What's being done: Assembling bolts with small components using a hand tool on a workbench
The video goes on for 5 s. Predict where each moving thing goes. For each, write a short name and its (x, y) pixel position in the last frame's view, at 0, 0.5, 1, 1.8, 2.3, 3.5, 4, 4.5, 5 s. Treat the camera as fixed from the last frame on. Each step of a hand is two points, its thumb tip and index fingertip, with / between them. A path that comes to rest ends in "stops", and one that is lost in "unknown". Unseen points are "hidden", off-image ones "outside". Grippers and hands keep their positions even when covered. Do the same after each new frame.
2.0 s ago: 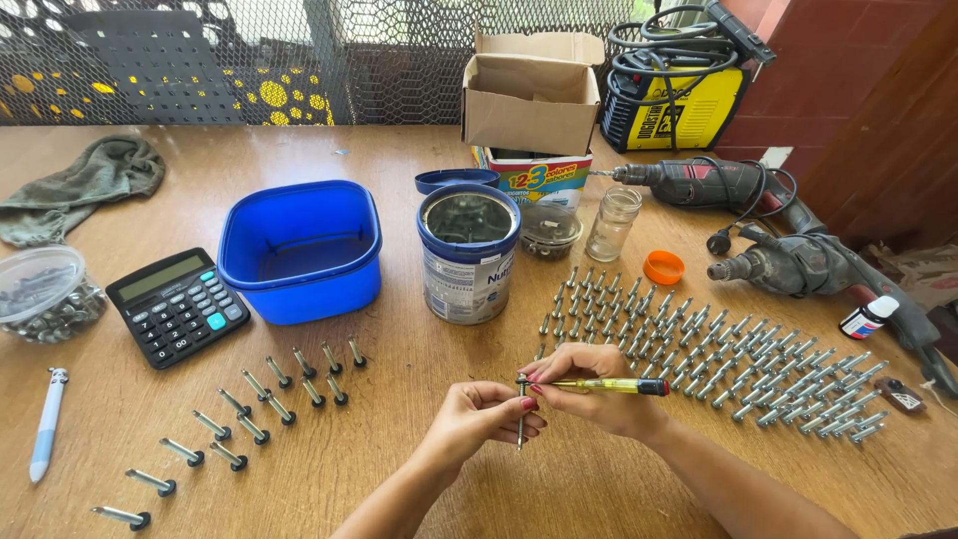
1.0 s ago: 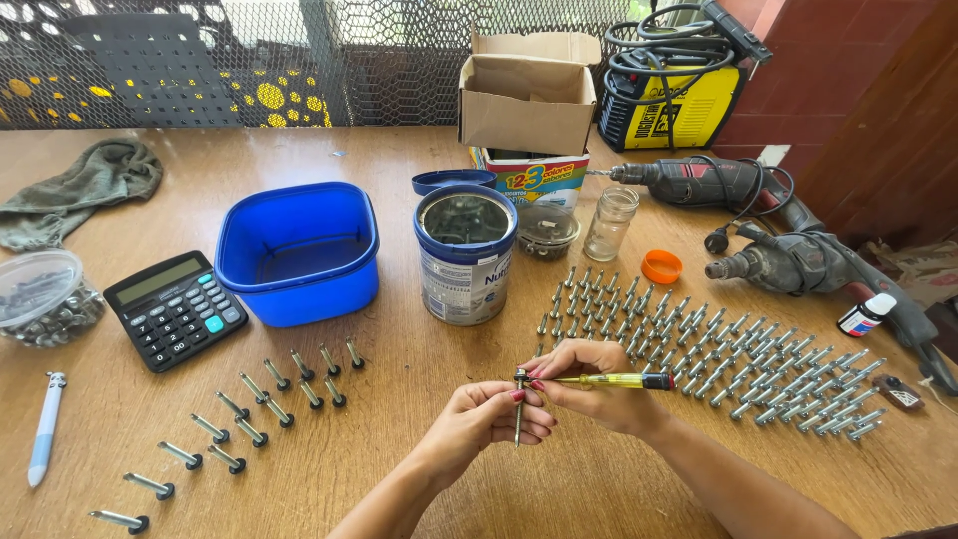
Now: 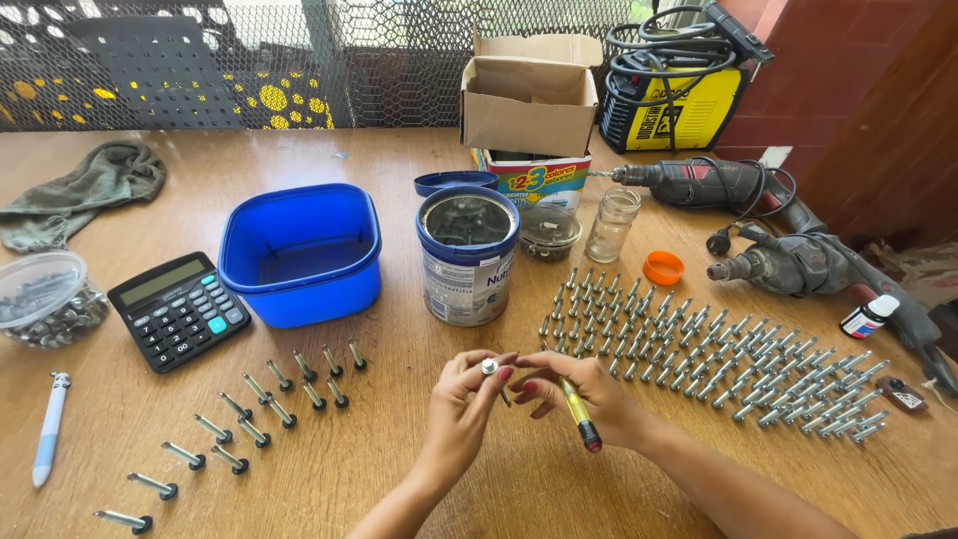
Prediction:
yellow screwdriver with black and red cap: (576, 407) (562, 419) (558, 422) (558, 427) (555, 427) stops
silver bolt with washer: (497, 382) (520, 387) stops
left hand: (507, 375)/(516, 356) (524, 391)/(522, 381) (531, 400)/(524, 381) (531, 397)/(532, 380) (529, 392)/(528, 376) (520, 389)/(505, 355) (521, 390)/(507, 354) (520, 388)/(510, 364) (522, 388)/(511, 368)
right hand: (527, 394)/(509, 362) (517, 415)/(514, 402) (513, 415)/(526, 407) (519, 409)/(512, 406) (521, 405)/(512, 396) (518, 409)/(513, 390) (515, 412)/(510, 393) stops

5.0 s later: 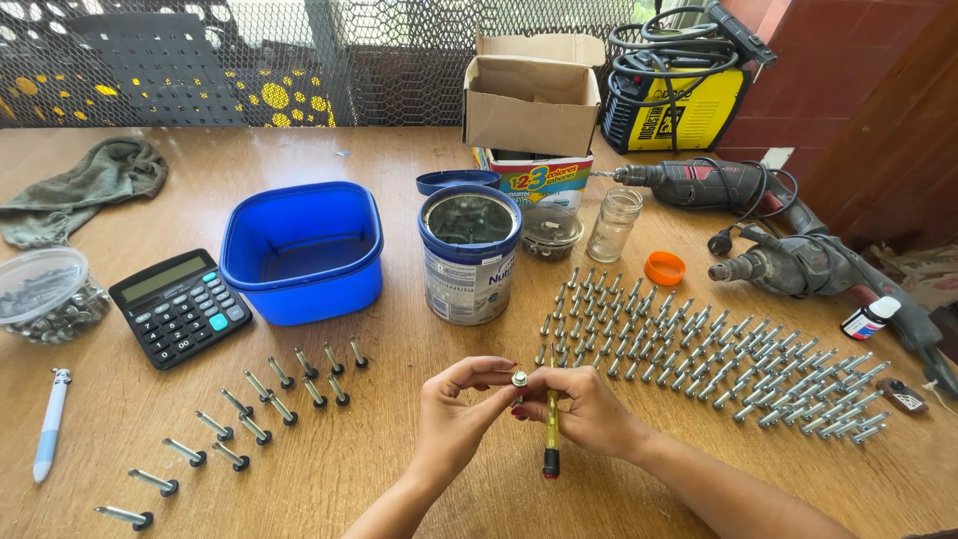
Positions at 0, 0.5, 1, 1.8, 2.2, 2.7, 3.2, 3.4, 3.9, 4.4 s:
yellow screwdriver with black and red cap: (552, 424) (552, 425) (566, 400) (487, 237) (404, 339) (382, 349) (552, 379) (546, 415) (594, 394) (598, 381)
silver bolt with washer: (519, 386) (521, 387) (529, 353) (479, 227) hidden hidden hidden hidden hidden hidden
silver bolt with washer: (358, 353) (358, 353) (358, 353) (358, 353) (358, 353) (364, 347) (493, 355) (506, 369) (498, 378) (506, 390)
left hand: (524, 388)/(513, 368) (524, 388)/(513, 374) (517, 377)/(480, 328) (548, 434)/(548, 417) (553, 434)/(557, 418) (549, 444)/(555, 425) (501, 365)/(510, 361) (504, 364)/(513, 365) (492, 363)/(514, 355) (506, 376)/(526, 371)
right hand: (516, 414)/(513, 398) (515, 415)/(513, 399) (530, 388)/(525, 373) (474, 227)/(480, 226) (391, 307)/(380, 308) (362, 342)/(365, 342) (519, 364)/(516, 355) (512, 401)/(515, 389) (548, 372)/(520, 372) (541, 373)/(527, 352)

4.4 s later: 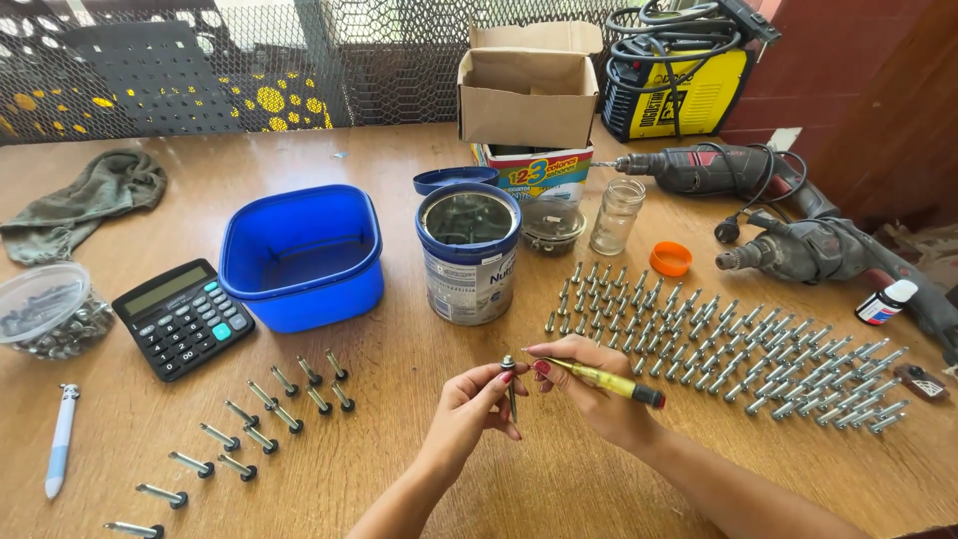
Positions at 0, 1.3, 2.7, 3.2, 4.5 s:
silver bolt with washer: (510, 389) (513, 406) stops
left hand: (509, 376)/(529, 369) (514, 381)/(537, 392) (513, 383)/(534, 393) (515, 385)/(532, 395) (521, 388)/(526, 420)
right hand: (544, 372)/(529, 352) (539, 384)/(535, 372) (536, 387)/(530, 376) (535, 390)/(529, 380) (534, 394)/(529, 385)

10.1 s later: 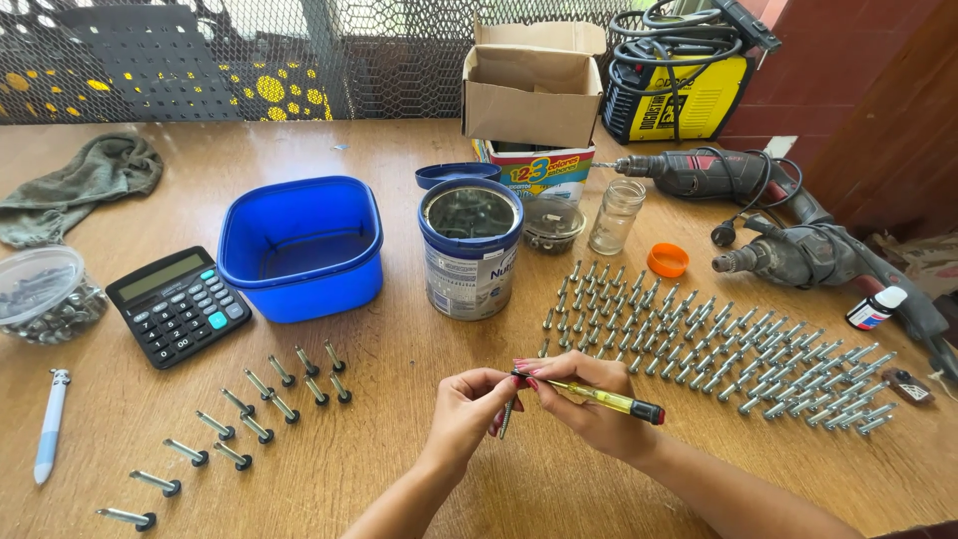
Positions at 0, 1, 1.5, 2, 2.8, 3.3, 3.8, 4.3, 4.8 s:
yellow screwdriver with black and red cap: (602, 395) (608, 397) (551, 400) (428, 422) (425, 415) (468, 411) (564, 401) (583, 405) (577, 406)
silver bolt with washer: (509, 404) (511, 404) (460, 423) (339, 474) (347, 469) (391, 445) (472, 410) (488, 413) (487, 413)
left hand: (518, 378)/(524, 391) (517, 377)/(530, 382) (461, 396)/(473, 420) (334, 449)/(344, 444) (336, 445)/(362, 438) (386, 422)/(403, 423) (475, 383)/(487, 393) (486, 384)/(503, 400) (490, 386)/(504, 395)
right hand: (535, 386)/(533, 379) (539, 386)/(536, 379) (485, 401)/(483, 390) (358, 442)/(359, 430) (367, 435)/(364, 423) (405, 423)/(399, 409) (495, 394)/(496, 386) (512, 394)/(512, 386) (510, 394)/(506, 384)

